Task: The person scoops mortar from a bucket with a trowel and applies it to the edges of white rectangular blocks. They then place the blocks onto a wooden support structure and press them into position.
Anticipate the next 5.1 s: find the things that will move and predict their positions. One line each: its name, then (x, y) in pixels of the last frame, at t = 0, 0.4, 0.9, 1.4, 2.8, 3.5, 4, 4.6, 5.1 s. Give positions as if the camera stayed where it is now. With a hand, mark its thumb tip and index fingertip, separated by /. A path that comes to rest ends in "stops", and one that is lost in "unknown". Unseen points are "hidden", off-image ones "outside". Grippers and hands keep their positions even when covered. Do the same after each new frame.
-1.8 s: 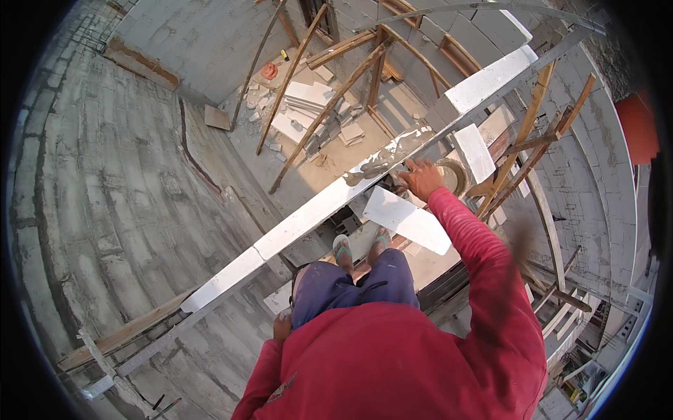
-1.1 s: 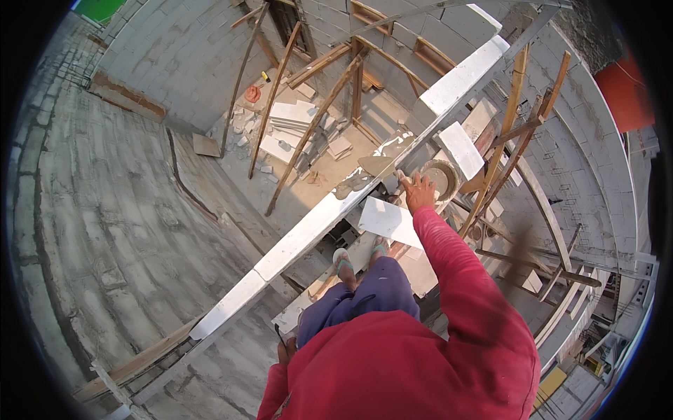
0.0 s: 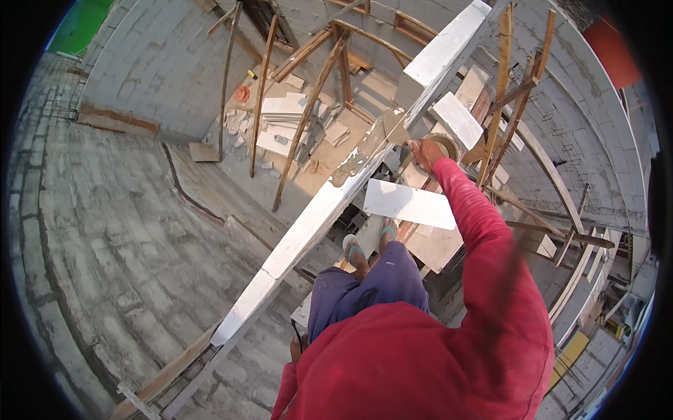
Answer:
mortar trowel with wooden handle: (401, 136) (360, 190) (342, 223) (361, 165) (439, 171) (441, 177) (347, 196) (342, 208) (335, 229)
left hand: (304, 335)/(306, 336) (301, 333)/(303, 337) (300, 335)/(300, 335) (304, 331)/(305, 330) (284, 337)/(281, 337) (293, 335)/(293, 334) (313, 328)/(314, 328) (309, 331)/(311, 329) (301, 331)/(303, 329)
right hand: (407, 143)/(412, 146) (369, 198)/(374, 199) (356, 241)/(361, 232) (369, 167)/(383, 176) (442, 177)/(444, 179) (449, 189)/(450, 189) (360, 214)/(359, 203) (359, 216)/(356, 206) (345, 240)/(348, 239)

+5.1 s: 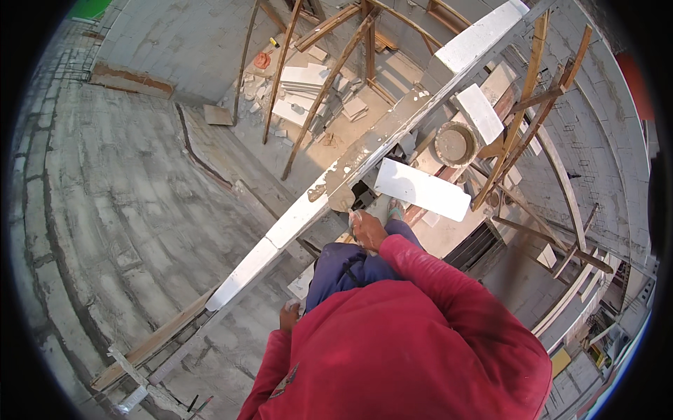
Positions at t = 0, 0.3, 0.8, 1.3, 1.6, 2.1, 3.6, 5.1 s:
mortar trowel with wooden handle: (345, 204) (371, 209) (454, 157) (459, 163) (436, 170) (336, 194) (348, 183) (315, 194)
left hand: (297, 303)/(299, 301) (297, 309)/(298, 307) (279, 303)/(277, 304) (283, 307)/(282, 307) (302, 302)/(302, 304) (321, 315)/(323, 314) (284, 294)/(285, 290) (297, 313)/(298, 311)
right hand: (353, 216)/(356, 216) (387, 225)/(390, 218) (454, 162)/(457, 165) (463, 173)/(465, 176) (453, 187)/(453, 184) (353, 197)/(350, 187) (350, 191)/(360, 195) (325, 213)/(329, 208)

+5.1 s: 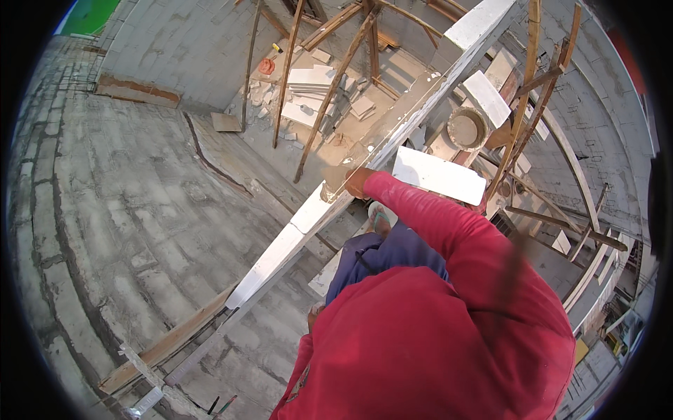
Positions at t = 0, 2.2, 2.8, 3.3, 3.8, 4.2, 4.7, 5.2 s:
mortar trowel with wooden handle: (339, 176) (447, 96) (473, 143) (456, 149) (470, 138) (458, 77) stops
left hand: (322, 305)/(323, 303) (341, 291)/(340, 290) (330, 299)/(327, 298) (316, 292)/(312, 293) (332, 292)/(330, 291) (352, 288)/(351, 286) (359, 284)/(353, 283) (368, 272)/(363, 270)
right hand: (351, 195)/(354, 190) (478, 98)/(481, 99) (484, 142)/(487, 145) (468, 150)/(471, 151) (487, 143)/(491, 138) (484, 86)/(488, 87) (479, 89)/(486, 93) (473, 89)/(482, 87)

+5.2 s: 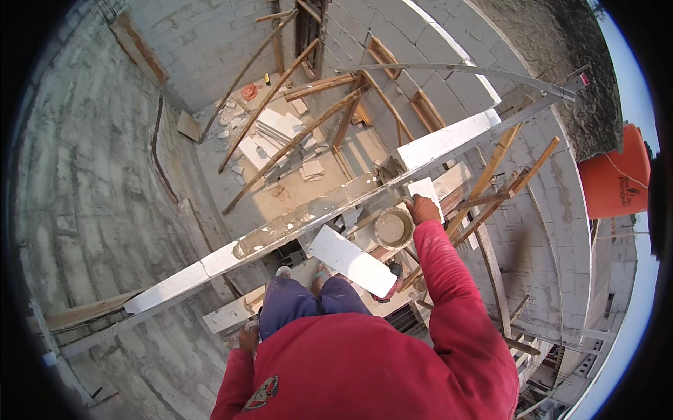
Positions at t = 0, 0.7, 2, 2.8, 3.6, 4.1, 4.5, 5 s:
mortar trowel with wooden handle: (400, 182) (399, 197) (387, 237) stops
long white rectangular block: (353, 261) (353, 261) (353, 261) (341, 267) (351, 265) (353, 278) (396, 334) (433, 232)
left hand: (258, 329)/(254, 325) (255, 324)/(252, 320) (294, 273)/(292, 275) (311, 239)/(307, 243) (312, 237)/(302, 234) (314, 264)/(322, 251) (343, 317)/(356, 299) (297, 264)/(307, 219)
right hand: (407, 202)/(416, 201) (423, 213)/(430, 211) (387, 261)/(386, 261) (382, 291)/(374, 291) (376, 275)/(385, 262) (382, 288)/(382, 280) (435, 353)/(440, 340) (524, 275)/(547, 234)

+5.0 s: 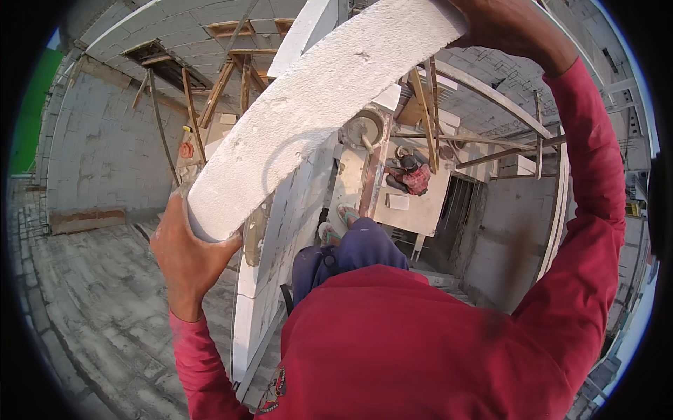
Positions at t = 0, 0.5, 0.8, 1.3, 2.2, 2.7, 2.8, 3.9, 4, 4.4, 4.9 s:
long white rectangular block: (316, 100) (191, 190) (214, 196) (246, 178) (255, 172) (256, 171) (257, 171) (190, 178) (177, 178) (174, 176) (206, 182)
left hand: (232, 232)/(200, 196) (198, 300)/(175, 293) (221, 292)/(198, 285) (240, 270)/(218, 261) (247, 263)/(226, 255) (249, 263)/(227, 256) (249, 263)/(227, 256) (216, 286)/(179, 267) (213, 291)/(180, 273) (221, 286)/(198, 273) (231, 280)/(206, 261)
right hand: (453, 48)/outside (225, 127)/(180, 128) (244, 142)/(206, 145) (279, 133)/(240, 131) (289, 132)/(251, 129) (289, 134)/(250, 128) (290, 134)/(250, 128) (356, 216)/(357, 215) (345, 226)/(346, 225) (341, 229)/(340, 229) (342, 232)/(344, 230)

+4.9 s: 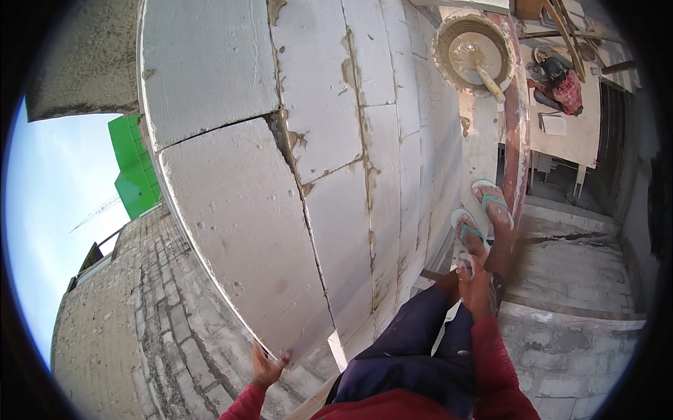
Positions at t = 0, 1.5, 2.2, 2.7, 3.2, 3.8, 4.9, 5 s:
long white rectangular block: (252, 239) (243, 267) (173, 369) (179, 365) (158, 393) (167, 344) (277, 270) (279, 268)
left hand: (292, 355)/(268, 334) (261, 319)/(239, 299) (188, 403)/(190, 381) (218, 375)/(217, 350) (200, 415)/(188, 374) (239, 377)/(209, 365) (317, 355)/(290, 337) (318, 354)/(291, 335)
right hand: (462, 266)/(468, 256) (514, 264)/(519, 248) (182, 329)/(141, 337) (136, 361)/(149, 383) (106, 368)/(111, 369) (106, 302)/(103, 294) (284, 242)/(249, 222) (285, 240)/(250, 220)

